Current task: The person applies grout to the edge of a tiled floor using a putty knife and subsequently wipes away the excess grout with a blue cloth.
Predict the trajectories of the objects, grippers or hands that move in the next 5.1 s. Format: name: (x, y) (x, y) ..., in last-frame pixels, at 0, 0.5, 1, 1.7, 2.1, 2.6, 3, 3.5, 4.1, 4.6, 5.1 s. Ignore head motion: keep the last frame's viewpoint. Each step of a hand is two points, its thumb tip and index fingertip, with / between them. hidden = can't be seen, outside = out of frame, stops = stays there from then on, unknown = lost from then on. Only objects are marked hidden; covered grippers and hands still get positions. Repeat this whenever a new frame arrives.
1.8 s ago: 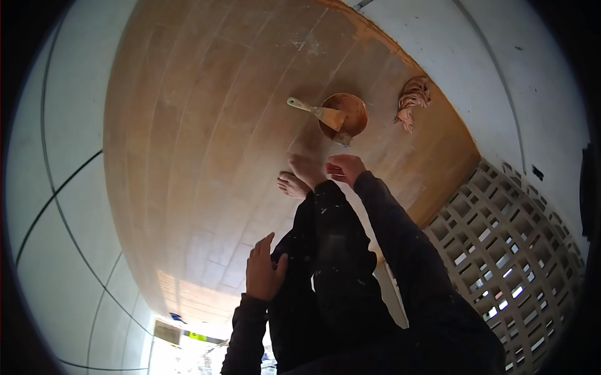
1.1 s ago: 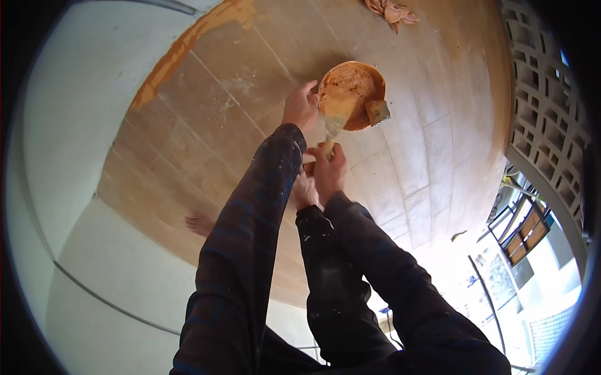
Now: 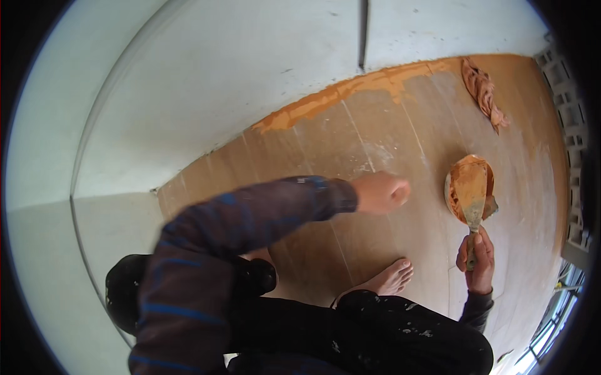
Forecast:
putty knife with pale green handle: (473, 217) (299, 158) (252, 164) (236, 165) (235, 162) (239, 172) (253, 162) (269, 144) (273, 139) (280, 138) (283, 133)
left hand: (398, 197)/(397, 193) (228, 227)/(232, 219) (231, 205)/(233, 199) (225, 210)/(227, 204) (225, 210)/(227, 204) (226, 208)/(229, 203) (228, 207)/(230, 201) (230, 203)/(233, 197) (229, 204)/(232, 198) (232, 203)/(235, 197) (233, 201)/(235, 196)
right hand: (473, 237)/(465, 220) (323, 166)/(306, 154) (260, 185)/(253, 166) (236, 189)/(239, 169) (235, 185)/(239, 165) (244, 199)/(246, 172) (255, 186)/(260, 160) (270, 173)/(274, 147) (274, 163)/(277, 139) (278, 167)/(283, 144) (280, 155)/(285, 134)

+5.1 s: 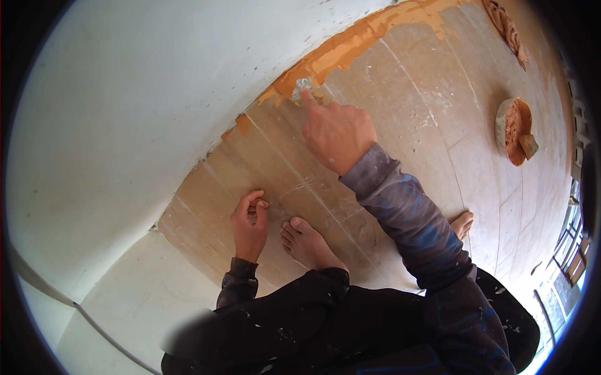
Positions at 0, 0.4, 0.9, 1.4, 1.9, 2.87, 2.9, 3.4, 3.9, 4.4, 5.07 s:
putty knife with pale green handle: (307, 95) (317, 94) (344, 113) (383, 88) (396, 102) (400, 110) (401, 110) (409, 117) (414, 122) (415, 120) (412, 111)
left hand: (263, 202)/(262, 194) (266, 167)/(267, 152) (283, 110)/(293, 85) (328, 105)/(320, 66) (349, 82)/(347, 43) (347, 82)/(344, 41) (346, 83)/(342, 42) (370, 75)/(362, 32) (355, 91)/(341, 46) (361, 85)/(342, 39) (353, 83)/(339, 36)
right hand: (315, 126)/(310, 95) (326, 130)/(319, 96) (355, 145)/(348, 110) (380, 96)/(370, 97) (391, 111)/(382, 112) (397, 120)/(388, 120) (398, 121)/(389, 121) (405, 127)/(397, 126) (410, 132)/(402, 132) (412, 131)/(403, 131) (409, 123)/(401, 121)

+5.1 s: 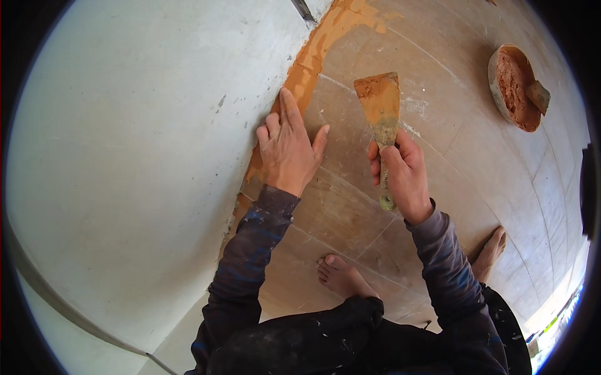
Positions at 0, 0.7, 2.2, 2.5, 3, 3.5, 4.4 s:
putty knife with pale green handle: (384, 133) (381, 133) (411, 138) (398, 137) (395, 140) (384, 143) (349, 131)
left hand: (321, 128)/(283, 91) (321, 135)/(280, 101) (312, 158)/(265, 133) (338, 128)/(293, 96) (309, 164)/(267, 135) (317, 136)/(276, 103) (324, 124)/(297, 83)
right hand: (385, 148)/(376, 150) (382, 147)/(373, 147) (411, 153)/(399, 151) (400, 154)/(388, 152) (396, 156)/(384, 156) (386, 157)/(374, 156) (350, 144)/(340, 143)

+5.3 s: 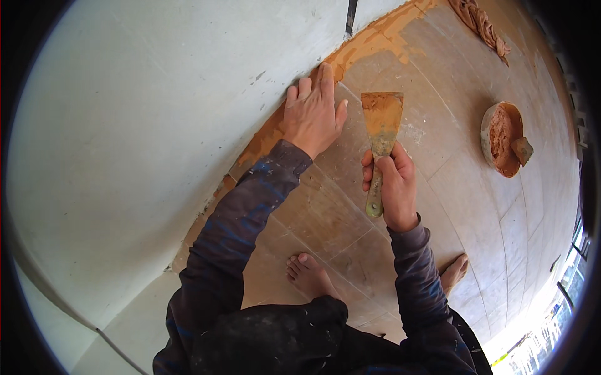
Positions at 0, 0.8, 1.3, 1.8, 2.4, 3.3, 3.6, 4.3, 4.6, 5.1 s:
putty knife with pale green handle: (381, 146) (391, 156) (387, 153) (392, 160) (374, 155) (299, 137) (296, 152) (376, 184) (376, 181) (382, 175)
left hand: (342, 103)/(324, 65) (275, 176)/(254, 139) (308, 141)/(289, 101) (294, 152)/(275, 114) (288, 157)/(274, 118) (258, 192)/(240, 159) (271, 180)/(256, 141) (280, 160)/(268, 122) (308, 135)/(302, 97) (327, 113)/(315, 75)
right hand: (379, 158)/(371, 152) (389, 168)/(381, 162) (383, 166)/(374, 161) (389, 172)/(380, 168) (374, 173)/(365, 167) (315, 158)/(308, 134) (317, 167)/(307, 144) (384, 207)/(383, 177) (384, 205)/(385, 176) (388, 201)/(391, 171)

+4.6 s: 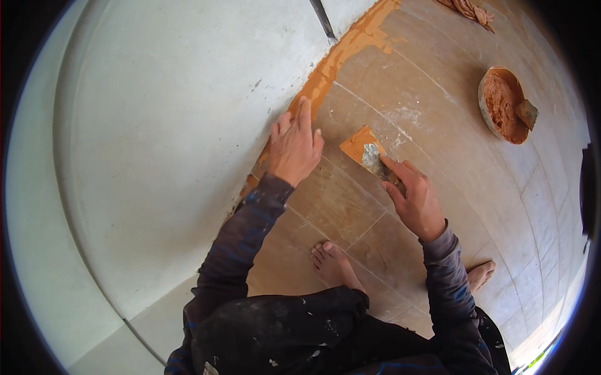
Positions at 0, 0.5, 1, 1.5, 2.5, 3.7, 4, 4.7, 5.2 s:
putty knife with pale green handle: (377, 163) (383, 158) (391, 162) (356, 177) (284, 176) (373, 172) (379, 177) (384, 177) (392, 178)
left hand: (315, 133)/(304, 100) (330, 112)/(313, 80) (290, 168)/(272, 137) (271, 196)/(252, 170) (269, 206)/(255, 182) (267, 190)/(257, 163) (273, 189)/(264, 158) (268, 185)/(254, 155) (276, 172)/(264, 138)
right hand: (389, 186)/(386, 157) (393, 181)/(391, 153) (400, 185)/(399, 157) (367, 197)/(372, 158) (291, 186)/(291, 167) (372, 194)/(377, 166) (379, 198)/(384, 173) (384, 197)/(389, 173) (391, 195)/(395, 175)

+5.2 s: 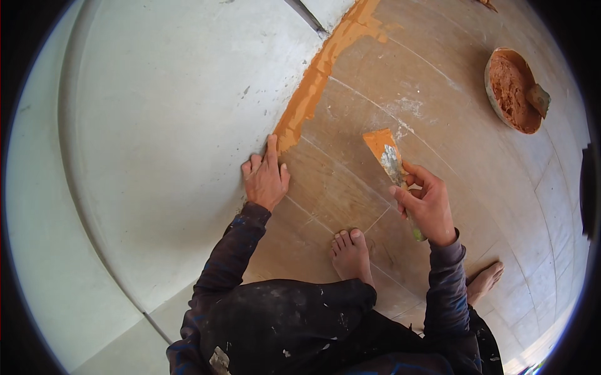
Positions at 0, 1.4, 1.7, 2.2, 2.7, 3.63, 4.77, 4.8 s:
putty knife with pale green handle: (394, 170) (495, 152) (527, 163) (529, 150) (326, 170) (296, 135) (297, 129) (299, 126)
left hand: (283, 166)/(269, 135) (489, 75)/(478, 67) (496, 92)/(489, 76) (495, 114)/(489, 90) (326, 219)/(322, 211) (300, 225)/(294, 219) stops
right hand: (393, 188)/(398, 166) (493, 175)/(503, 153) (531, 178)/(526, 168) (536, 156)/(529, 169) (359, 173)/(330, 161) (309, 119)/(293, 127) (311, 114)/(293, 120) (314, 110)/(295, 117)

